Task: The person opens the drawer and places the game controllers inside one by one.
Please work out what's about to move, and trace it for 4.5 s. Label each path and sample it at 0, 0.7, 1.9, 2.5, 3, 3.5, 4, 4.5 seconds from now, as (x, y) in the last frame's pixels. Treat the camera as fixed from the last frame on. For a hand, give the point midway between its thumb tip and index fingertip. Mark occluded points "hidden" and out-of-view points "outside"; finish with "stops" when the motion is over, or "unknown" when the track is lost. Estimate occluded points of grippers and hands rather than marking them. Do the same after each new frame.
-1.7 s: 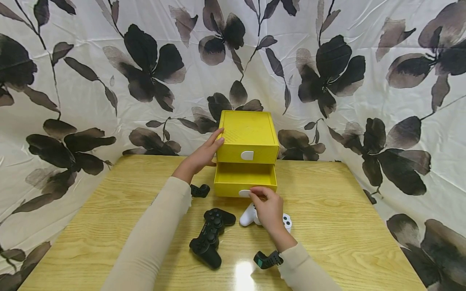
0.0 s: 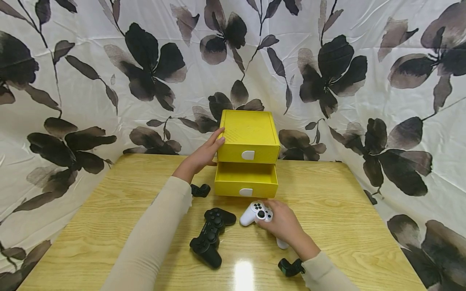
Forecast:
white game controller: (267, 217) (267, 217) (267, 220) (269, 211) (269, 198) (266, 186) (263, 174) (257, 168)
right hand: (253, 210) (257, 214) (259, 216) (259, 206) (259, 192) (256, 180) (253, 168) (247, 161)

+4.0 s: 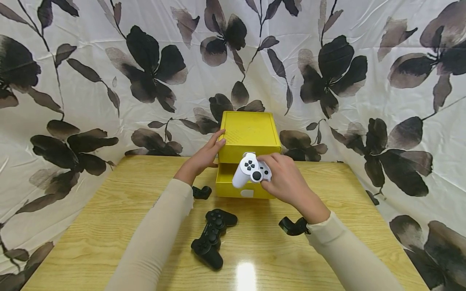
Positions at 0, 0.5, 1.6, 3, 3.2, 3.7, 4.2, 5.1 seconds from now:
white game controller: (264, 174) (258, 168) (250, 167) (251, 176) (251, 177) (249, 177) stops
right hand: (254, 169) (248, 162) (241, 161) (240, 171) (241, 172) (239, 175) (237, 177) (236, 180)

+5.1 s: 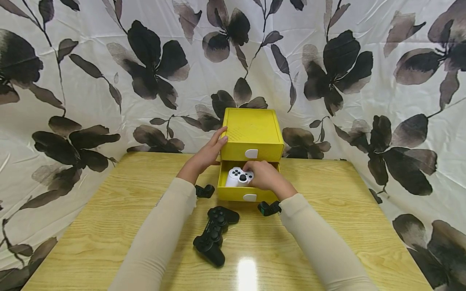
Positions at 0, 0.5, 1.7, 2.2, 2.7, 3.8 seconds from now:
right hand: (238, 178) (238, 178) (243, 179) (247, 186) (248, 194) (246, 198)

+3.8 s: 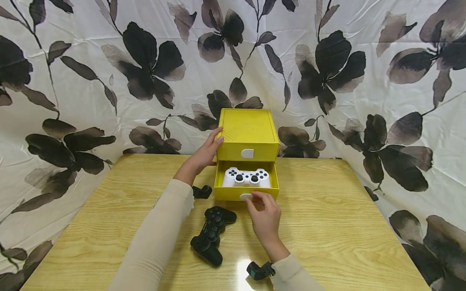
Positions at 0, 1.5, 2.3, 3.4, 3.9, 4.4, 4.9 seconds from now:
yellow drawer with white handle: (246, 192) (246, 180) (246, 171) (246, 167) stops
right hand: (243, 195) (243, 181) (242, 171) (242, 166) (242, 165) (244, 169) (245, 174)

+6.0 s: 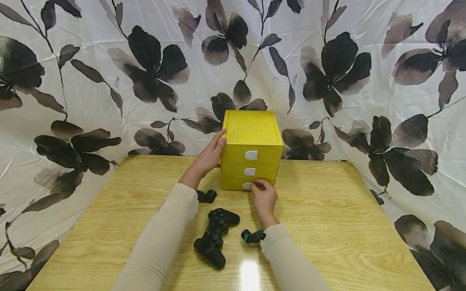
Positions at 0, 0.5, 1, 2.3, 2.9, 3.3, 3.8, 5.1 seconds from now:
yellow drawer with white handle: (249, 184) (249, 184) (249, 185) (248, 192) (248, 197) (248, 201) (248, 205) (245, 208)
right hand: (245, 181) (243, 182) (244, 182) (244, 192) (245, 198) (245, 203) (245, 207) (243, 209)

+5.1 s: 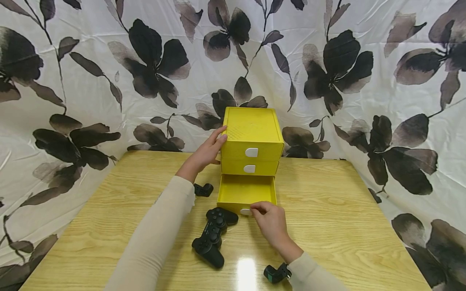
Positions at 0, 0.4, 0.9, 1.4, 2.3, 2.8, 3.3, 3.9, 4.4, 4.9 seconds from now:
black game controller: (213, 234) (213, 234) (213, 234) (213, 234) (213, 238) (215, 240) (222, 234) (234, 222) (240, 209) (248, 194)
right hand: (242, 207) (229, 210) (215, 218) (204, 224) (201, 235) (204, 238) (209, 232) (218, 220) (226, 207) (233, 194)

